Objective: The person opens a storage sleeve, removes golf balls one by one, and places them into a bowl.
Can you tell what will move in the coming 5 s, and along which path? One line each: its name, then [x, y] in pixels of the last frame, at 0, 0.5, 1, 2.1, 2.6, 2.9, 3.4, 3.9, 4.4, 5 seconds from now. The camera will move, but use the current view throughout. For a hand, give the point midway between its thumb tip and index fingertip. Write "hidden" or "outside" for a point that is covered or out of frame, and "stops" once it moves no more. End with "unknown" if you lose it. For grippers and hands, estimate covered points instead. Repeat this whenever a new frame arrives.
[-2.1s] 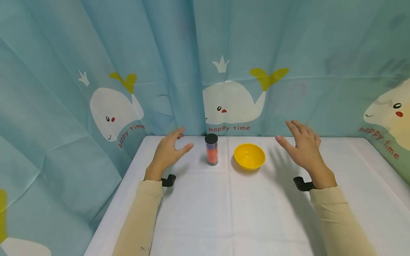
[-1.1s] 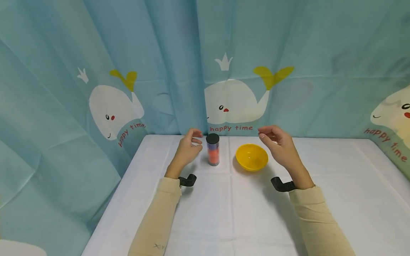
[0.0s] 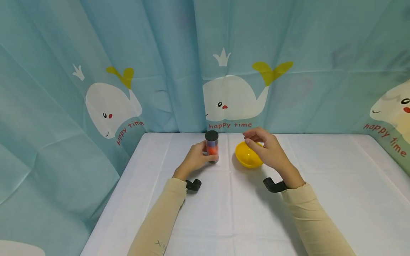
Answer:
clear plastic storage tube: [212, 148] [218, 145] [224, 146] [225, 143] [225, 143] [224, 143] [223, 144] [223, 144] [221, 144] [218, 141]
black round cap: [211, 135] [223, 134] [236, 138] [242, 137] stops
blue golf ball: [212, 143] [220, 141] [229, 143] [233, 140] [233, 141] [232, 141] [232, 142] [231, 143] [230, 141] [226, 139]
orange golf ball: [213, 150] [217, 148] [220, 147] [222, 144] [222, 145] [221, 145] [220, 145] [219, 146] [218, 146] [215, 143]
orange golf ball: [213, 155] [213, 152] [213, 151] [212, 147] [212, 147] [211, 148] [210, 147] [209, 148] [208, 148] [205, 146]
left hand: [216, 151] [221, 149] [226, 150] [226, 145] [226, 145] [225, 146] [224, 147] [224, 147] [222, 146] [218, 143]
right hand: [245, 138] [242, 139] stops

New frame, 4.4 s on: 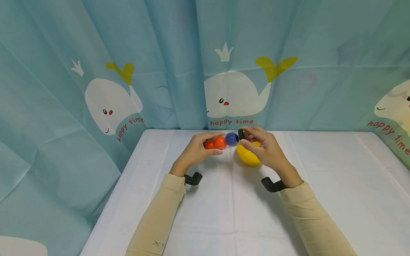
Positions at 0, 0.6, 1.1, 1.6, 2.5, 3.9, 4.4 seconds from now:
clear plastic storage tube: [222, 142] [220, 139] [214, 136] [210, 134] [209, 133] [212, 136] [215, 137]
black round cap: [242, 135] [242, 135] [237, 141] [228, 149] [220, 159] [220, 167] [220, 167]
blue golf ball: [232, 139] [228, 136] [223, 132] [219, 130] [217, 130] [221, 134] [224, 136]
orange golf ball: [220, 143] [216, 140] [211, 137] [207, 134] [206, 134] [208, 137] [212, 138]
orange golf ball: [209, 145] [206, 143] [201, 139] [197, 138] [196, 138] [199, 139] [201, 140]
left hand: [224, 144] [220, 141] [214, 137] [210, 135] [209, 134] [211, 137] [214, 139]
right hand: [240, 136] [240, 136] [237, 142] [227, 151] [219, 161] [225, 154] [239, 144]

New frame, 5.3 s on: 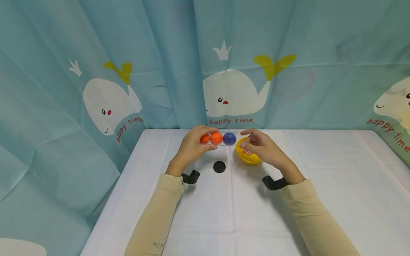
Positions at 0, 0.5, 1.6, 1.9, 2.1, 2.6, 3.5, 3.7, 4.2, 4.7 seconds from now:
blue golf ball: [229, 139] [235, 140] [243, 140] [243, 140] [245, 139] [252, 138] [258, 141] [256, 142] [254, 145] [253, 146]
right hand: [240, 140] [240, 141] [241, 142] [243, 141] [244, 140] [251, 139] [258, 142] [257, 143] [255, 146] [253, 147]

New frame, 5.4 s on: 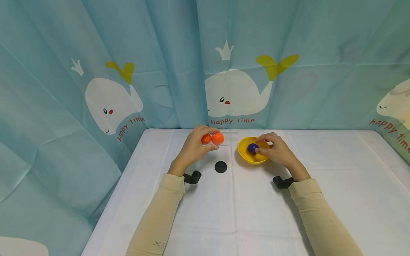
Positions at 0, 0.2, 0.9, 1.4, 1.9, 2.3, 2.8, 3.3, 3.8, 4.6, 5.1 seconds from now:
orange golf ball: [218, 139] [218, 139] [218, 139] [222, 138] [235, 140] [239, 140] [240, 140] [245, 142] [251, 138] [259, 135] [261, 137]
orange golf ball: [206, 139] [206, 139] [207, 139] [209, 138] [221, 140] [225, 139] [226, 139] [231, 140] [234, 140] [251, 156] [251, 156]
right hand: [256, 146] [257, 145] [254, 137] [246, 141] [244, 140] [243, 141] [243, 142] [242, 143] [249, 139] [256, 136] [259, 137]

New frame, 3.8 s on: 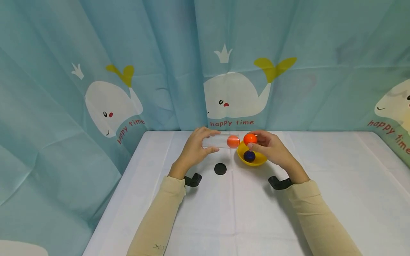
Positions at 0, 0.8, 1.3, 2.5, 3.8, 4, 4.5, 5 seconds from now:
clear plastic storage tube: [221, 141] [219, 138] [218, 138] [218, 136] [210, 128] [208, 128] [207, 138] [207, 142]
orange golf ball: [250, 139] [258, 137] [260, 138] [263, 146] [260, 156] stops
orange golf ball: [233, 142] [250, 158] stops
left hand: [219, 142] [218, 139] [217, 139] [217, 138] [209, 128] [208, 128] [209, 136] [209, 141]
right hand: [248, 141] [255, 138] [258, 139] [262, 147] [262, 150] [263, 148] [268, 142] [270, 140]

